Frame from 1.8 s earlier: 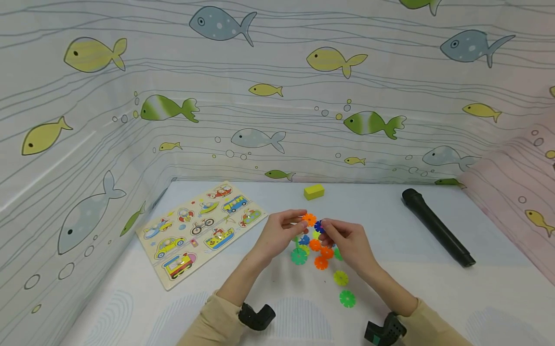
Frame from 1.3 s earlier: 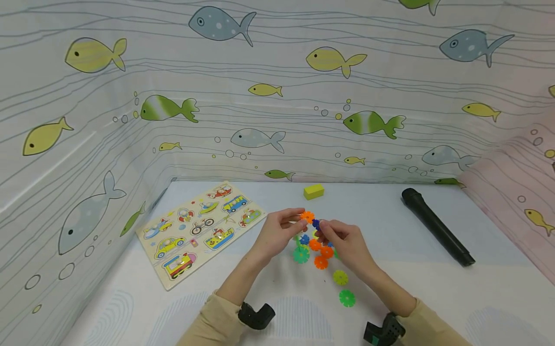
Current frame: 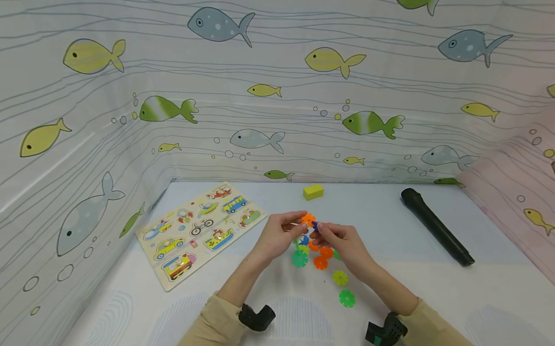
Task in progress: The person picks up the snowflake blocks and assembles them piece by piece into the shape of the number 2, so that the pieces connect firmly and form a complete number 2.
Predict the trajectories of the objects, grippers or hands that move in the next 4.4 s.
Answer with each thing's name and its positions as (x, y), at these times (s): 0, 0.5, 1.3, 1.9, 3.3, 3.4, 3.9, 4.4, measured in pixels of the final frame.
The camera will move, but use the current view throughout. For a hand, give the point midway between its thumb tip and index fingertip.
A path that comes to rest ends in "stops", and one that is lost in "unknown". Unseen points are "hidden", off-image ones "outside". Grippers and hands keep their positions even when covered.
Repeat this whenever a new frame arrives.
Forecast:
green snowflake block: (347, 299) (347, 299) (347, 299) (347, 299) (347, 299) (347, 299) (347, 299) (341, 278)
right hand: (310, 231) (313, 232) (312, 230) (311, 236) (313, 232) (316, 238) (333, 283) (332, 280)

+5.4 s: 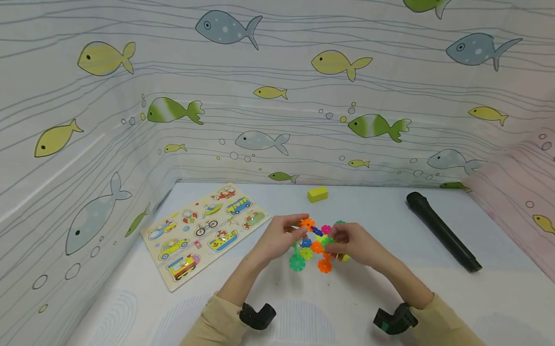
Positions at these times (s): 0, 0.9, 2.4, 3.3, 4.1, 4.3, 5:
green snowflake block: (329, 244) (324, 235) (322, 237) (321, 241) (316, 249) (317, 247) (319, 243)
right hand: (322, 248) (320, 234) (319, 234) (316, 237) (314, 245) (314, 244) (317, 240)

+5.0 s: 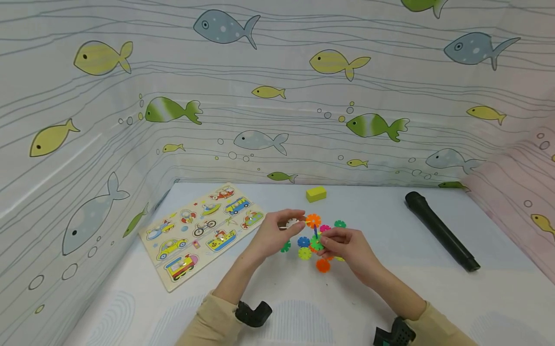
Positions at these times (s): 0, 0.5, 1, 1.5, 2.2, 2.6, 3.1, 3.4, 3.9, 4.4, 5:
snowflake block chain: (313, 221) (308, 222) (306, 221) (307, 222) (307, 222) (304, 218) (301, 215) stops
dark blue snowflake block: (316, 233) (313, 233) (310, 233) (311, 234) (311, 234) (309, 229) (307, 226) stops
green snowflake block: (317, 243) (317, 243) (314, 242) (314, 243) (314, 245) (314, 239) (312, 235) stops
orange snowflake block: (323, 265) (323, 265) (323, 265) (322, 264) (324, 261) (317, 253) (319, 248) (319, 248) (319, 245) stops
right hand: (315, 240) (316, 239) (313, 256) (314, 268) (316, 264) (313, 250) (313, 246) (314, 247) (314, 244) (314, 240) (312, 245)

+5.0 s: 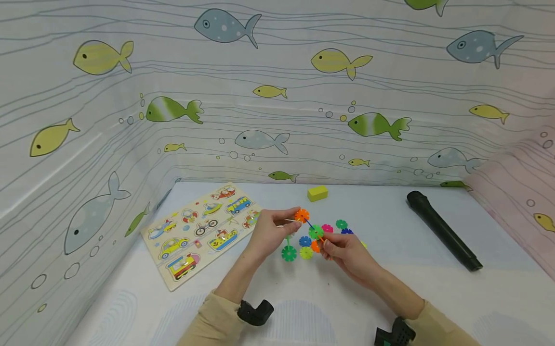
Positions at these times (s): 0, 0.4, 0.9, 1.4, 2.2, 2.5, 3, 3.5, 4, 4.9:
snowflake block chain: (302, 215) (300, 216) (303, 220) (314, 217) (333, 212) (332, 211) (328, 208) (330, 209) (325, 206) (324, 205)
dark blue snowflake block: (310, 224) (308, 225) (307, 229) (316, 229) (328, 221) (327, 221) (323, 218) stops
orange snowflake block: (330, 254) (330, 254) (330, 254) (330, 254) (330, 254) (330, 254) (330, 254) (331, 254) (321, 247) (313, 250)
left hand: (296, 217) (295, 217) (297, 219) (296, 216) (314, 229) stops
right hand: (313, 244) (313, 243) (309, 244) (315, 242) (320, 234) (319, 235) (322, 252) (324, 257) (316, 251) (310, 251)

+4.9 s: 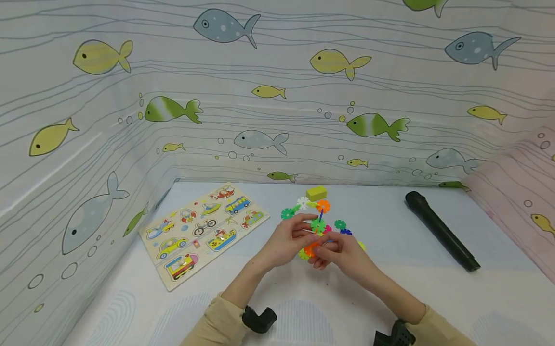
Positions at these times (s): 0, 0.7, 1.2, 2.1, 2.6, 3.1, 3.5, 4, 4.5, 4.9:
dark blue snowflake block: (345, 232) (345, 232) (345, 232) (345, 232) (345, 234) (345, 236) (333, 232) (317, 249) (310, 257) (310, 258)
right hand: (308, 251) (308, 250) (309, 247) (344, 228) (341, 237) (341, 237) (329, 236) (314, 249) (308, 258) (308, 259)

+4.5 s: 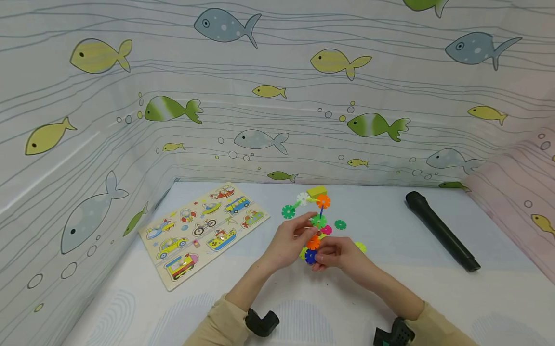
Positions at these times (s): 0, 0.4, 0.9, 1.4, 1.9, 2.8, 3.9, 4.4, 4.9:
snowflake block chain: (323, 202) (324, 202) (323, 203) (317, 199) (313, 195) (315, 200) (332, 194) (331, 198) (325, 190)
dark blue snowflake block: (321, 211) (322, 211) (322, 213) (317, 209) (313, 205) (315, 210) (330, 203) (330, 206) (325, 198)
green snowflake block: (319, 221) (319, 221) (320, 222) (316, 220) (313, 216) (314, 220) (329, 211) (329, 213) (324, 206)
orange snowflake block: (313, 243) (314, 243) (315, 244) (313, 242) (311, 238) (311, 241) (323, 230) (323, 231) (319, 225)
dark blue snowflake block: (310, 257) (311, 258) (311, 258) (310, 255) (310, 250) (308, 252) (320, 240) (318, 240) (314, 236)
left hand: (312, 222) (313, 223) (313, 224) (310, 221) (307, 217) (308, 221) (320, 235) (320, 235) (316, 229)
right hand: (309, 258) (308, 259) (303, 258) (301, 260) (303, 254) (304, 252) (321, 234) (321, 236) (332, 227)

